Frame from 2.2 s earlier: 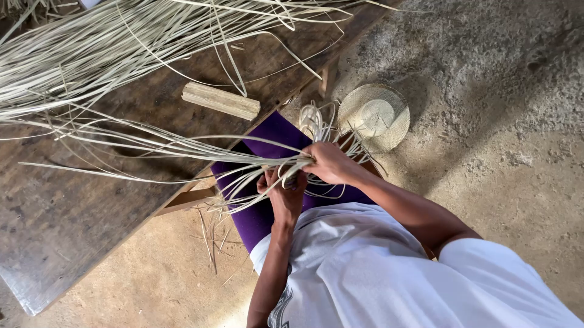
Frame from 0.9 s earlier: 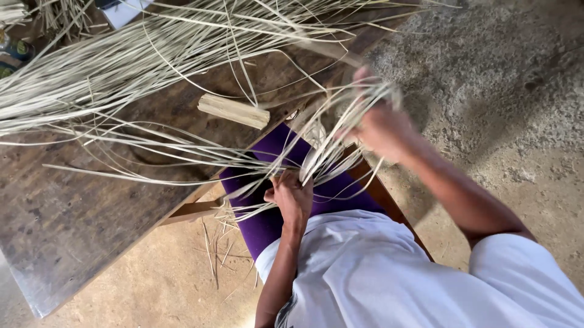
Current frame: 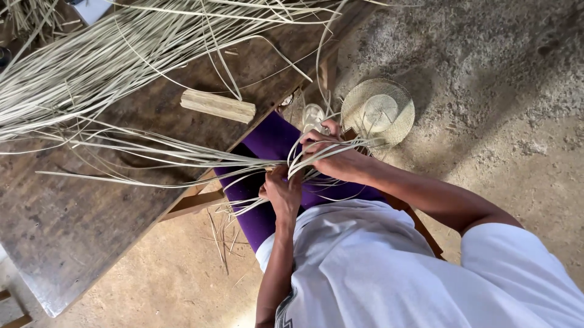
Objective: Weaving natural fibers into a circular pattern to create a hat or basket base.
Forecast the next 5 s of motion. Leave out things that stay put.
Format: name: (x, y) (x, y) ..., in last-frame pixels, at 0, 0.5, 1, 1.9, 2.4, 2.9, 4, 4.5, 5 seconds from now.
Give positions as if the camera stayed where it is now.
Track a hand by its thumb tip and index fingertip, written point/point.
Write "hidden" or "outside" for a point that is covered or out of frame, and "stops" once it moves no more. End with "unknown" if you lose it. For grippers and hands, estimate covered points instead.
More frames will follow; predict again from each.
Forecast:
partly woven bundle of pale fibers: (288, 167) (288, 168) (287, 168) (290, 172) (290, 178) (289, 179) (288, 185) stops
left hand: (302, 169)/(294, 182) (298, 171)/(295, 176) (294, 174)/(289, 178) (299, 166)/(294, 169) (221, 170)/(220, 169) (35, 256)/(29, 266) (277, 182)/(278, 182) (281, 176)/(275, 179) (283, 180)/(277, 182)
right hand: (306, 161)/(310, 163) (310, 171)/(309, 172) (296, 199)/(305, 170) (306, 198)/(309, 184) (305, 185)/(312, 188) (303, 186)/(310, 189) (300, 166)/(297, 169) (293, 177)/(299, 176) (295, 173)/(300, 175)

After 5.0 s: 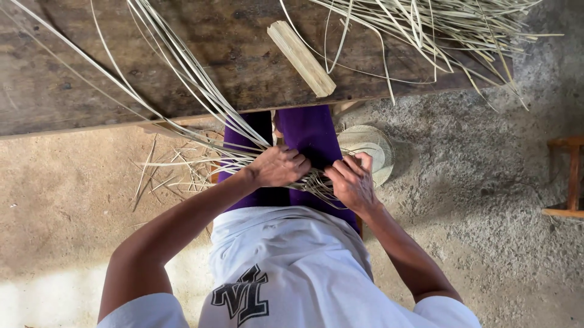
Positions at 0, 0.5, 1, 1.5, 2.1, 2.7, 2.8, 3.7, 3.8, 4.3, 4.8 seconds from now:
left hand: (309, 167)/(302, 165) (313, 169)/(308, 155) (305, 184)/(297, 181) (310, 164)/(299, 172) (132, 3)/(118, 13) (300, 185)/(300, 174) (305, 180)/(303, 176) (301, 179)/(304, 182) (316, 179)/(306, 181) (320, 167)/(310, 176) (316, 155)/(303, 180)
right hand: (326, 169)/(328, 173) (326, 190)/(326, 162) (308, 186)/(320, 195) (304, 188)/(317, 195) (304, 185)/(321, 197) (308, 184)/(319, 184) (307, 185)/(317, 184) (313, 182)/(318, 184) (314, 179)/(318, 184) (315, 181)/(318, 185) (317, 182)/(325, 178)

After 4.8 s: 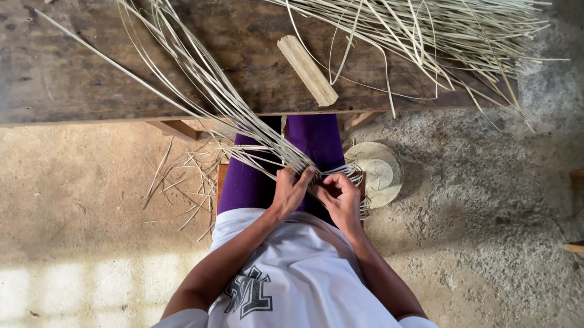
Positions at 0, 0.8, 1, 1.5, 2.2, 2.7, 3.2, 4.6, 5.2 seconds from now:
partly woven bundle of pale fibers: (312, 174) (308, 177) (308, 178) (314, 185) (318, 184) (317, 179) (312, 182) (296, 222) (310, 196)
left hand: (314, 159)/(300, 183) (313, 173)/(309, 179) (310, 173)/(301, 186) (311, 175)/(305, 186) (314, 177)/(309, 190) (322, 177)/(311, 180) (237, 103)/(235, 116) (147, 70)/(197, 97) (251, 50)/(216, 19)
right hand: (316, 188)/(324, 185) (319, 187)/(319, 184) (322, 192)/(322, 189) (327, 179)/(324, 176) (333, 184)/(327, 189) (309, 196)/(320, 200) (309, 192)/(323, 199) (323, 221)/(323, 194) (335, 221)/(341, 193)

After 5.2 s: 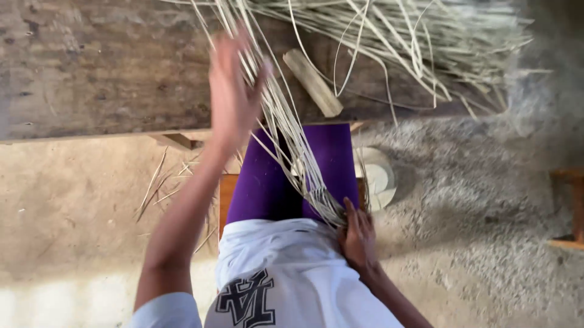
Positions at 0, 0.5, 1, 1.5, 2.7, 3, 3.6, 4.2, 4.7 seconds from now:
partly woven bundle of pale fibers: (323, 202) (340, 204) (333, 196) (329, 195) (339, 195) (336, 193) (331, 197) (343, 187) (342, 200)
single long pale fiber strand: (355, 53) (355, 53) (355, 53) (419, 42) (437, 149) (429, 151) (430, 158) (515, 162) (463, 172)
left hand: (269, 62)/(237, 33) (331, 192)/(326, 193) (329, 195)/(322, 196) (320, 205)/(314, 202) (294, 202)/(289, 189) (336, 202)/(327, 201) (326, 202)/(323, 202) (328, 212)/(332, 210) (337, 211)/(338, 214)
right hand: (343, 226)/(348, 199) (367, 236)/(363, 203) (352, 92)/(346, 87) (354, 96)/(355, 103) (343, 192)/(347, 193) (337, 191)/(343, 192) (341, 195)/(341, 196) (343, 212)/(339, 194) (348, 208)/(354, 206)

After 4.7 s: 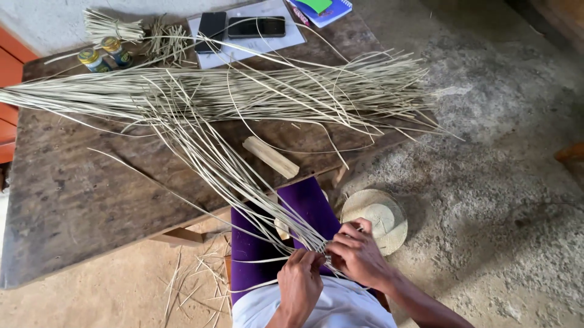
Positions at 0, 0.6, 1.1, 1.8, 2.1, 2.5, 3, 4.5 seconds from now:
single long pale fiber strand: (410, 191) (395, 206) (382, 209) (361, 212) hidden hidden hidden (368, 190)
left hand: (318, 259)/(320, 262) (318, 259)/(318, 265) (320, 255)/(323, 263) (315, 255)/(317, 264) (315, 253)/(315, 258) (318, 253)/(317, 256) (308, 254)/(308, 251) (311, 254)/(310, 263)
right hand: (327, 253)/(331, 250) (433, 184)/(432, 186) (318, 249)/(313, 246) (384, 189)/(381, 192) (349, 218)/(348, 209) (328, 244)/(320, 239) (317, 240)/(321, 242) (344, 246)/(340, 245)

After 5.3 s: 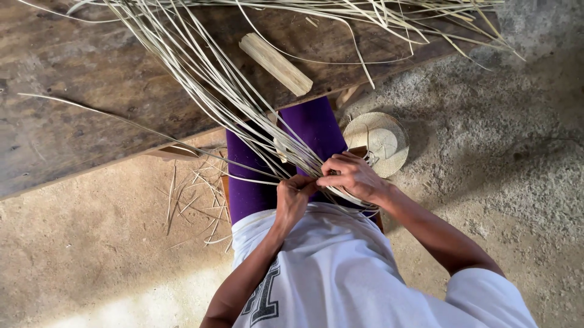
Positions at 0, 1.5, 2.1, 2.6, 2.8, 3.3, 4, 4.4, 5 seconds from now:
partly woven bundle of pale fibers: (318, 175) (320, 170) (318, 169) (313, 162) (315, 166) (320, 168) (322, 169) (322, 170) (315, 165)
left hand: (317, 181)/(318, 183) (316, 175)/(316, 172) (313, 176)/(315, 178) (316, 172)/(316, 178) (313, 175)/(315, 177) (311, 177)/(313, 172) (313, 176)/(313, 173) (318, 174)/(318, 172) (318, 173)/(317, 170)
right hand: (323, 178)/(318, 182) (577, 51)/(556, 38) (311, 170)/(316, 163) (312, 167)/(319, 166) (317, 169)/(319, 173) (321, 182)/(324, 186) (323, 186)/(323, 189) (326, 183)/(327, 187) (315, 169)/(321, 166)

